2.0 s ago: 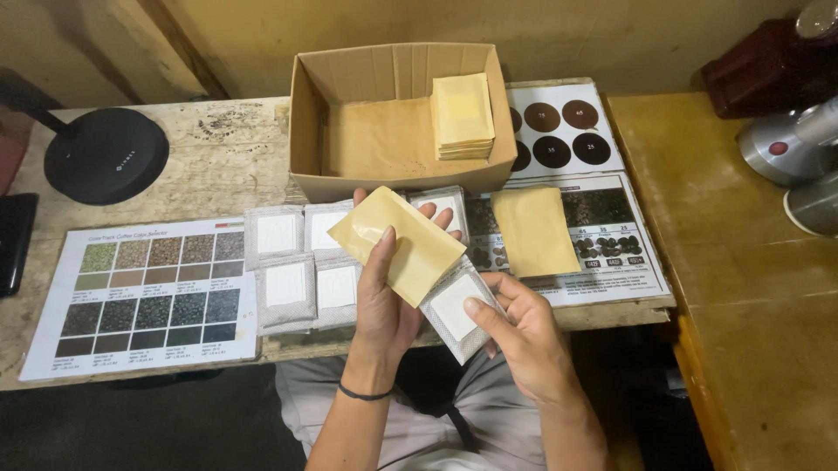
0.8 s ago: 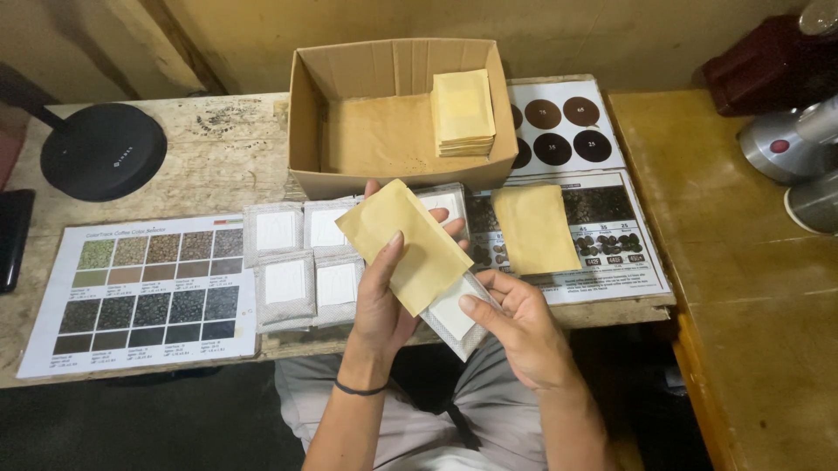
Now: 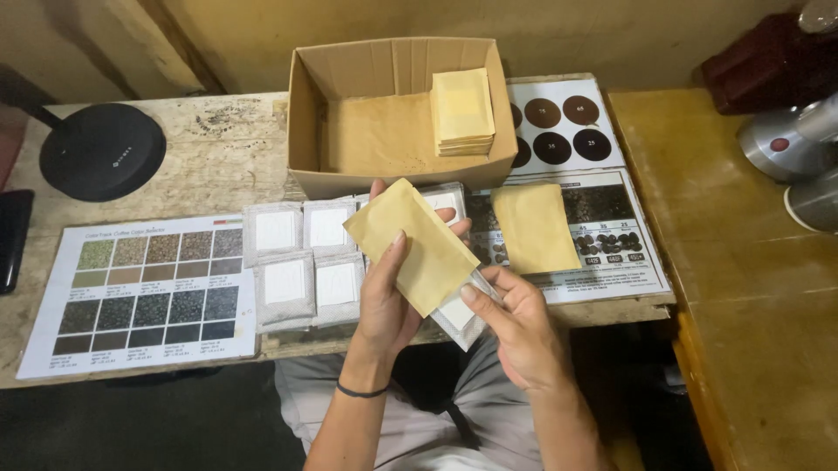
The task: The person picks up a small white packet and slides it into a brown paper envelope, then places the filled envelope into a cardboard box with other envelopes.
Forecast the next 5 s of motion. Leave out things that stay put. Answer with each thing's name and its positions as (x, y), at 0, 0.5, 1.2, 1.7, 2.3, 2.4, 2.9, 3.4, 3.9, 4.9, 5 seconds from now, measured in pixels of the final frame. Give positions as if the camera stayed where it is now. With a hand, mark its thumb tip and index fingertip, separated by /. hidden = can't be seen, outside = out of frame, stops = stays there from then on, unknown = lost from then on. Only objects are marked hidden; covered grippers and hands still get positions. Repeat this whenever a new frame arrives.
brown paper envelope: (412, 246) (445, 218) (407, 243) (408, 254) (407, 250) (406, 250) (408, 252) (411, 253) (415, 254) (441, 243) (441, 242)
small white packet: (460, 305) (497, 286) (454, 299) (450, 310) (429, 302) (427, 303) (420, 301) hidden hidden hidden hidden
left hand: (404, 234)/(382, 183) (425, 240)/(407, 200) (396, 230)/(444, 216) (380, 226)/(377, 185) (377, 221)/(394, 191) (375, 220)/(395, 193) (380, 221)/(399, 195) (384, 223)/(402, 196) (396, 230)/(411, 181) (452, 292)/(449, 304) (451, 293)/(448, 303)
right hand: (466, 290)/(467, 284) (481, 274)/(497, 272) (480, 302)/(456, 298) (459, 313)/(442, 305) (448, 295)/(434, 297) (450, 293)/(433, 295) (442, 292)/(430, 291) (453, 289)/(432, 287) (484, 273)/(477, 267) (462, 284)/(469, 298) (462, 285)/(468, 298)

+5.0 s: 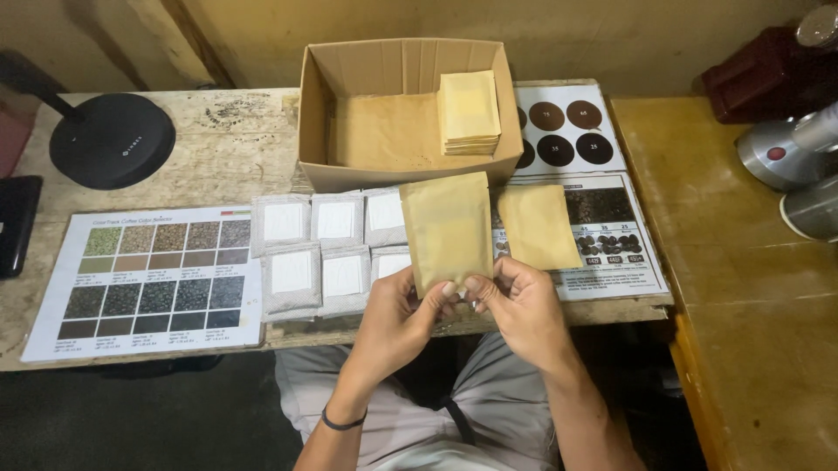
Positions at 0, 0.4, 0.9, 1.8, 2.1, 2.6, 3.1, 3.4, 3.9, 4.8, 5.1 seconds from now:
brown paper envelope: (448, 234) (444, 241) (451, 188) (471, 93) (472, 90) (470, 94) (472, 92) (471, 92) (476, 99) stops
left hand: (456, 285)/(452, 295) (460, 289)/(458, 297) (460, 199)/(451, 199) (466, 111)/(448, 110) (466, 108)/(440, 99) (451, 111)/(448, 119) (453, 103)/(452, 116) (457, 98)/(449, 106) (524, 204)/(533, 193) (530, 298)/(526, 251) (530, 255)/(485, 203)
right hand: (466, 278)/(472, 292) (467, 277)/(473, 290) (478, 208)/(484, 220) (493, 116)/(499, 97) (492, 117)/(496, 97) (489, 118)/(479, 102) (489, 120)/(479, 101) (490, 109)/(484, 100) (577, 248)/(539, 214) (549, 253)/(545, 248) (594, 231)/(585, 237)

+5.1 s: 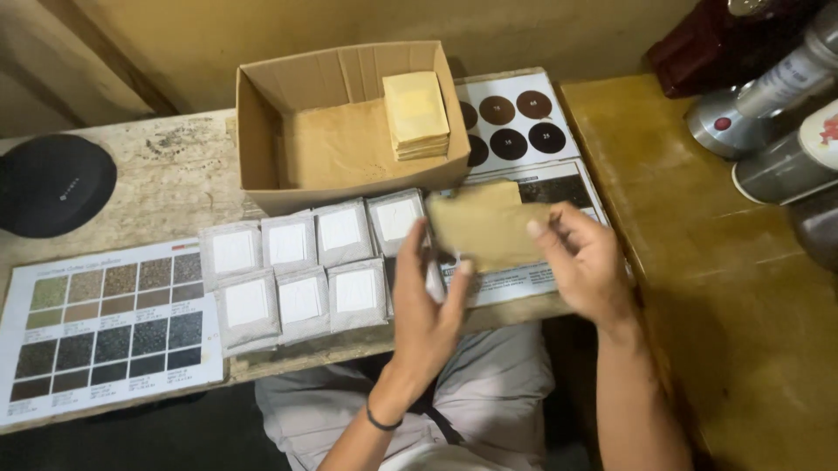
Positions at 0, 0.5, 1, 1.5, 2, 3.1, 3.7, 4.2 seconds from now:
brown paper envelope: (488, 233) (449, 240) (424, 246) (425, 254) (424, 254) (448, 236) (434, 254) (427, 260)
left hand: (470, 266)/(422, 219) (365, 246)/(377, 245) (432, 275)/(432, 265) (424, 277)/(428, 273) (421, 282)/(424, 284) (378, 252)/(363, 233) (370, 251)/(376, 252) (367, 246)/(374, 250)
right hand: (536, 232)/(528, 239) (497, 231)/(489, 253) (443, 268)/(436, 256) (437, 272)/(431, 260) (430, 299)/(432, 273) (476, 258)/(470, 251) (478, 265)/(470, 275) (473, 264)/(469, 274)

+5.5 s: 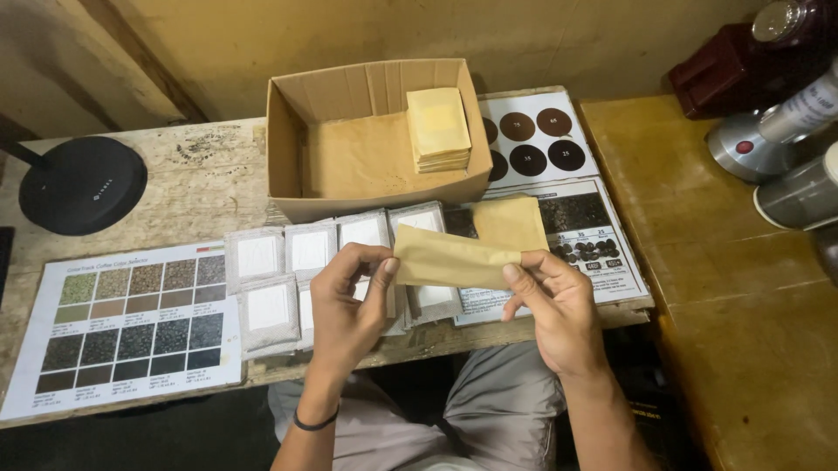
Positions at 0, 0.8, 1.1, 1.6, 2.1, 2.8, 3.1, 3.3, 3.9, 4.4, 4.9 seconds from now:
brown paper envelope: (457, 260) (433, 242) (403, 241) (373, 235) (343, 246) (351, 258) (355, 256) (358, 255) (368, 247) (378, 246) (380, 248)
small white packet: (433, 300) (433, 300) (433, 300) (433, 300) (433, 300) (428, 294) (425, 297) (425, 298) (452, 307) (441, 310) (436, 313)
left hand: (392, 258)/(399, 258) (397, 229)/(374, 211) (381, 201)/(429, 213) (368, 209)/(363, 189) (329, 223)/(318, 198) (344, 237)/(326, 206) (350, 234)/(338, 206) (351, 232)/(354, 208) (358, 230)/(334, 195) (369, 230)/(346, 189) (371, 232)/(348, 189)
right hand: (510, 269)/(502, 266) (467, 274)/(456, 263) (408, 300)/(407, 282) (441, 280)/(421, 267) (441, 281)/(434, 276) (421, 312)/(451, 283) (433, 300)/(449, 294) (432, 298)/(448, 300) (463, 294)/(455, 289) (447, 296)/(448, 283) (441, 298)/(437, 289)

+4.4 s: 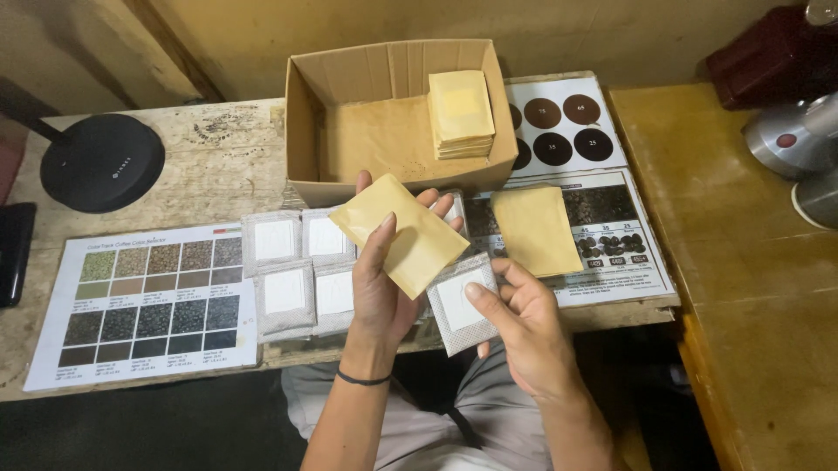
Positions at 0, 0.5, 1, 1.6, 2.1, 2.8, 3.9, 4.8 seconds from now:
brown paper envelope: (399, 234) (401, 236) (403, 238) (406, 241) (409, 244) (413, 245) (400, 231) (418, 239)
small white packet: (466, 302) (462, 305) (457, 309) (456, 311) (454, 315) (457, 310) (443, 291) (441, 302)
left hand: (392, 217)/(368, 174) (394, 219)/(369, 174) (397, 220)/(372, 174) (405, 225)/(382, 174) (405, 222)/(442, 192) (410, 222)/(441, 191) (397, 221)/(448, 205) (387, 217)/(396, 178)
right hand: (469, 287)/(470, 274) (463, 290)/(458, 280) (457, 293)/(451, 285) (461, 279)/(456, 295) (458, 279)/(453, 298) (457, 289)/(461, 281) (468, 293)/(454, 285) (467, 282)/(447, 283)

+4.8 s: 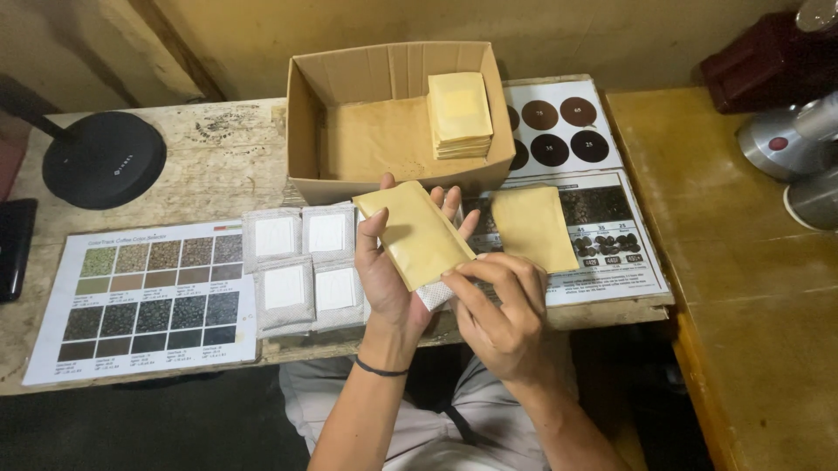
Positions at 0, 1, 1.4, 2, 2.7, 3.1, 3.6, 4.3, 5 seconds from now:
brown paper envelope: (415, 234) (415, 234) (416, 234) (454, 220) (443, 231) (438, 243) (424, 228) (455, 84) (460, 91)
small white packet: (436, 290) (421, 283) hidden hidden hidden hidden hidden hidden hidden
left hand: (384, 211)/(394, 174) (382, 203)/(406, 177) (385, 206)/(408, 176) (452, 242)/(460, 229) (455, 279)/(441, 293) (453, 283)/(444, 290) (424, 252)/(420, 249) (436, 102)/(431, 108) (436, 106)/(427, 104)
right hand: (462, 275)/(442, 275) (450, 278)/(435, 271) (461, 272)/(437, 273) (463, 264)/(471, 280) (464, 274)/(471, 288) (468, 275)/(472, 286) (454, 244)/(457, 263) (487, 98)/(491, 98) (496, 97)/(489, 93)

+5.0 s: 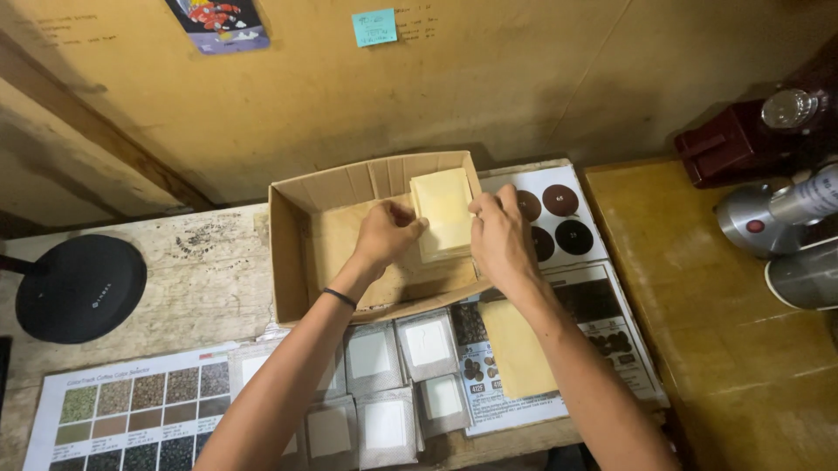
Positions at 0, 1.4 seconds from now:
right hand: (480, 220)/(472, 215) (488, 241)/(471, 207)

